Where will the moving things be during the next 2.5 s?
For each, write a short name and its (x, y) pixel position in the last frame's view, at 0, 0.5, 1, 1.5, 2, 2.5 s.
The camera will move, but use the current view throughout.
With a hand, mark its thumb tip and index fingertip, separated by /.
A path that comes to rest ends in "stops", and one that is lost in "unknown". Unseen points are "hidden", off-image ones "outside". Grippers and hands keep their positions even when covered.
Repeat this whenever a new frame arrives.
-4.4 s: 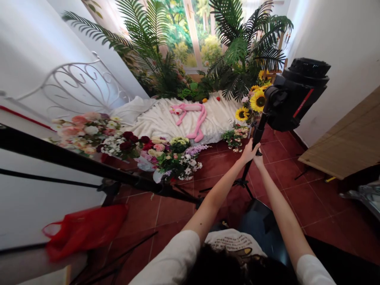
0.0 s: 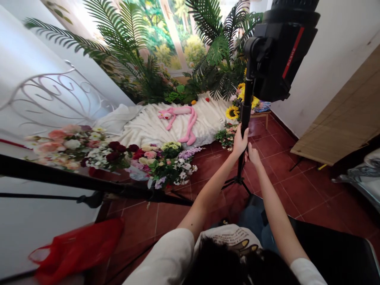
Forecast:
black studio light with red stripe on stand: (248, 102) (249, 107) (251, 113) stops
black lamp with round reflector on stand: (65, 177) (65, 177) (65, 177) (65, 177) (85, 177) (85, 180)
left hand: (247, 129)/(244, 123) (232, 189)/(235, 183) (162, 210)/(155, 207) (140, 197)/(150, 185) (148, 193)/(153, 185) (150, 192)/(155, 186)
right hand: (249, 142)/(248, 157) (252, 143)/(248, 156) (213, 166)/(217, 174) (161, 187)/(158, 186) (159, 183)/(162, 187) (154, 181)/(159, 189)

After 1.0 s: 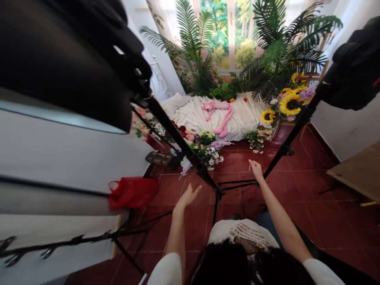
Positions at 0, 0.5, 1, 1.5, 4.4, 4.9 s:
black lamp with round reflector on stand: (168, 127) (168, 127) (179, 138) (179, 139) (174, 137) (172, 136)
left hand: (202, 182)/(195, 179) (196, 165)/(200, 159) (199, 164)/(200, 160) (200, 165)/(201, 162) stops
right hand: (250, 160)/(251, 168) (206, 163)/(202, 162) (204, 160)/(205, 164) (202, 157)/(203, 165) (199, 174)/(197, 158) unknown

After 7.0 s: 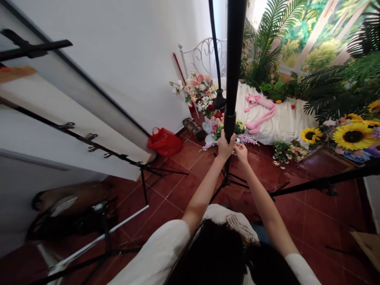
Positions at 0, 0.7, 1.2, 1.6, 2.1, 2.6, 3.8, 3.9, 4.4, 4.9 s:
black studio light with red stripe on stand: (368, 169) (368, 169) (368, 169) (368, 169) (368, 169) (368, 169) outside outside outside outside
black lamp with round reflector on stand: (232, 95) (231, 93) (231, 94) (231, 98) (233, 95) (232, 96) (243, 132) stops
left hand: (234, 134)/(231, 133) (234, 134)/(231, 132) (235, 135)/(232, 133) (235, 136)/(231, 135) (235, 145)/(230, 142) (233, 146)/(229, 143) (347, 171)/(344, 177) (349, 173)/(345, 182) (344, 174)/(337, 182) (346, 175)/(338, 183)
right hand: (231, 144)/(236, 146) (231, 144)/(232, 144) (230, 145)/(233, 140) (230, 140)/(232, 143) (225, 137)/(225, 137) (228, 142)/(228, 146) (332, 188)/(319, 190) (333, 189)/(323, 191) (331, 190)/(332, 188) (327, 187)/(329, 190)

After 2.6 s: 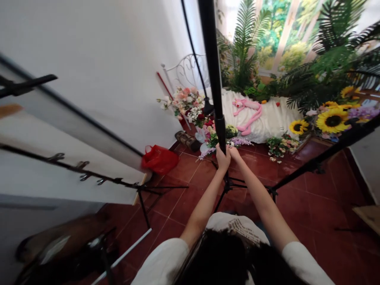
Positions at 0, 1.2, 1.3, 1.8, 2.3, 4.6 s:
black studio light with red stripe on stand: (353, 136) outside outside outside (379, 125) (344, 144)
black lamp with round reflector on stand: (217, 99) (236, 127) stops
left hand: (228, 146)/(223, 144) (330, 148)/(329, 155) (331, 149)/(331, 159) (328, 152)/(325, 160) (329, 152)/(325, 161) (317, 151)/(320, 157)
right hand: (222, 144)/(223, 148) (322, 167)/(311, 171) (323, 168)/(315, 171) (321, 169)/(322, 166) (318, 167)/(320, 169) (317, 152)/(323, 148)

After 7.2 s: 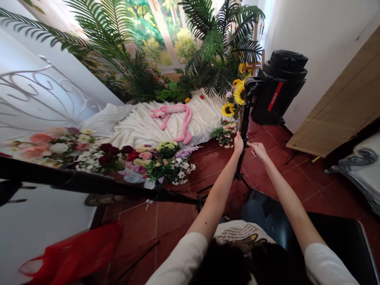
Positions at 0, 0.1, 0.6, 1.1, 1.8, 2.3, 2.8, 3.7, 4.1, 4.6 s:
black lamp with round reflector on stand: (83, 182) (83, 182) (83, 182) (83, 182) outside (19, 171) (24, 166) (30, 166) (22, 166) outside
left hand: (237, 130)/(246, 135) (237, 131)/(245, 135) (225, 190)/(225, 194) unknown
right hand: (246, 142)/(250, 149) (246, 142)/(250, 149) (246, 142)/(251, 149) (236, 146)/(237, 153) (163, 177)/(168, 181) (149, 182)/(161, 187) (156, 180)/(161, 184) (148, 181)/(157, 185) (150, 181)/(162, 186) (170, 185)/(174, 181)

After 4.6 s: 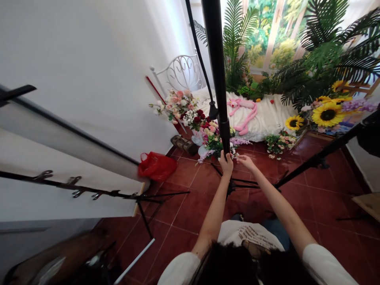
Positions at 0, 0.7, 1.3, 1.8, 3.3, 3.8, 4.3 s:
left hand: (227, 152)/(230, 155) (227, 152)/(230, 154) (216, 152)/(226, 148) unknown
right hand: (235, 158)/(237, 157) (209, 120)/(212, 114) (220, 142)/(222, 140) (219, 146)/(224, 143) (235, 156)/(229, 150) (235, 154)/(228, 152) (233, 145)/(231, 151)

